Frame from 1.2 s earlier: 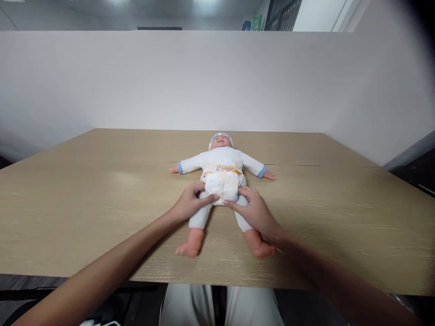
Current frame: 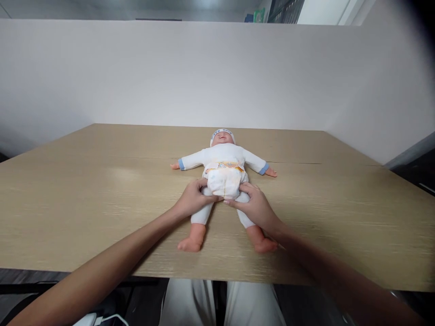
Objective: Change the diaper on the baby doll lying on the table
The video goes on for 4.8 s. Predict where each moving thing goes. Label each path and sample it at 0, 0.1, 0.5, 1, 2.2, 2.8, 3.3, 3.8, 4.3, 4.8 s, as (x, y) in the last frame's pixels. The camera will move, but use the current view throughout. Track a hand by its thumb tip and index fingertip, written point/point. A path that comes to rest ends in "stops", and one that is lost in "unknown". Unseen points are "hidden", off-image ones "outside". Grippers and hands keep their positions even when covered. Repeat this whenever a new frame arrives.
left hand: (222, 197)/(220, 193) (223, 197)/(221, 191) (225, 198)/(223, 189) (224, 192)/(220, 192) (217, 191)/(221, 186) (215, 187)/(220, 184) (215, 185)/(219, 184) (216, 186)/(220, 183) (214, 185)/(220, 181) (211, 185)/(217, 182)
right hand: (226, 199)/(229, 194) (225, 200)/(228, 193) (227, 196)/(228, 194) (227, 195)/(231, 195) (233, 187)/(244, 199) (234, 187)/(241, 199) (234, 189)/(237, 197) (233, 189)/(232, 192) (236, 190)/(239, 198) (238, 186)/(239, 195)

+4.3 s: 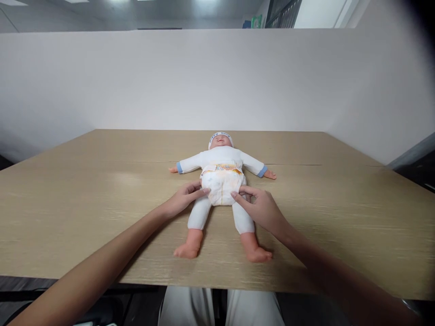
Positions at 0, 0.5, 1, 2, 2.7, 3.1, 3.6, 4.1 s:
baby doll in white outfit: (222, 168) (222, 168) (222, 168) (222, 167) (229, 169) (308, 323) outside outside
white diaper with orange print: (222, 186) (222, 186) (222, 185) (222, 184) (234, 188) outside outside outside
left hand: (211, 189)/(218, 185) (208, 189)/(215, 186) (209, 187)/(211, 188) (198, 166)/(191, 159) (200, 165)/(191, 159) outside unknown
right hand: (233, 194)/(237, 201) (235, 190)/(237, 198) (240, 184)/(238, 192) (247, 166)/(253, 159) (251, 160)/(255, 160) (295, 229)/(284, 210) outside outside

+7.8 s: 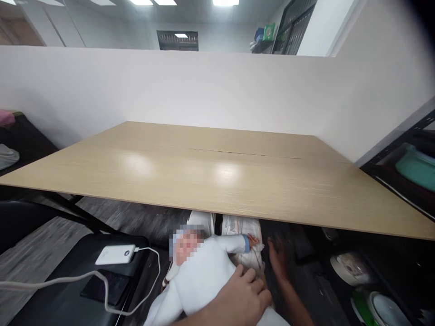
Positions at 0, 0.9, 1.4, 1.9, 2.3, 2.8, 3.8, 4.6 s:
baby doll in white outfit: (214, 283) (215, 281) (207, 287) (233, 297) (242, 245) (238, 219) (230, 157) (230, 146)
left hand: (267, 309)/(261, 299) (270, 310)/(271, 304) (265, 297)/(258, 293) (189, 294)/(170, 260) (202, 229)/(206, 204) (205, 201)/(199, 189) (207, 152)/(203, 146) (203, 146)/(201, 142)

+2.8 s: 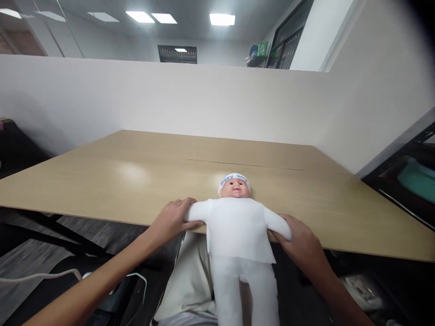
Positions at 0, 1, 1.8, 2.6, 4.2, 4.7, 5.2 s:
baby doll in white outfit: (239, 244) (228, 169) (228, 156) stops
white diaper with orange print: (241, 261) (241, 261) (241, 261) (241, 261) (241, 261) (244, 288) outside
left hand: (201, 222)/(196, 207) (204, 163)/(201, 157) (201, 157)/(198, 153) (193, 153)/(194, 155) (228, 260)/(229, 262) unknown
right hand: (275, 226)/(275, 221) (250, 169)/(250, 163) (253, 161)/(256, 157) (262, 162)/(261, 162) (265, 244)/(262, 233) (257, 284)/(256, 279) unknown

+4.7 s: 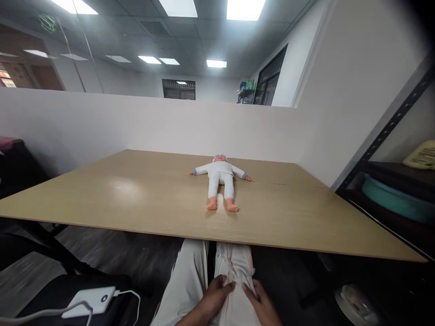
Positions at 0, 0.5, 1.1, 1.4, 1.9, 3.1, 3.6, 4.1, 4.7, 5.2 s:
baby doll in white outfit: (220, 173) (220, 173) (220, 173) (220, 173) (220, 173) (219, 164) (218, 166) (217, 167) (219, 169) (218, 170)
white diaper with orange print: (235, 285) (242, 269) (221, 252) (220, 255) (222, 239) (221, 227) (220, 204) (220, 195) (219, 190) (219, 190)

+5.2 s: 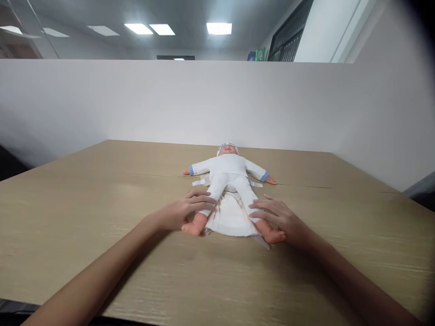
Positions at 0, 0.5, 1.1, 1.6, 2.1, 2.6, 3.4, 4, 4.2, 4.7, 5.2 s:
baby doll in white outfit: (228, 173) (230, 173) (230, 173) (230, 169) (231, 181) stops
white diaper with orange print: (230, 211) (230, 211) (231, 208) (231, 178) (231, 194) (234, 201) (233, 202) (232, 198) (231, 197) (227, 201) (228, 202)
left hand: (203, 230)/(218, 211) (203, 221)/(221, 212) (219, 218)/(221, 214) (224, 162)/(222, 165) (222, 171)/(222, 180) (237, 174)/(237, 171) (254, 193)/(247, 178) (239, 182)/(240, 169) (215, 184)/(215, 179) (200, 194)/(193, 196) (215, 177)/(208, 186)
right hand: (267, 221)/(252, 219) (267, 221)/(251, 219) (252, 224)/(244, 215) (243, 163)/(239, 168) (245, 179)/(244, 182) (264, 198)/(270, 200) (255, 179)/(261, 190) (251, 202)/(242, 184) (252, 202)/(243, 183) (214, 184)/(224, 186) (211, 186)/(224, 187)

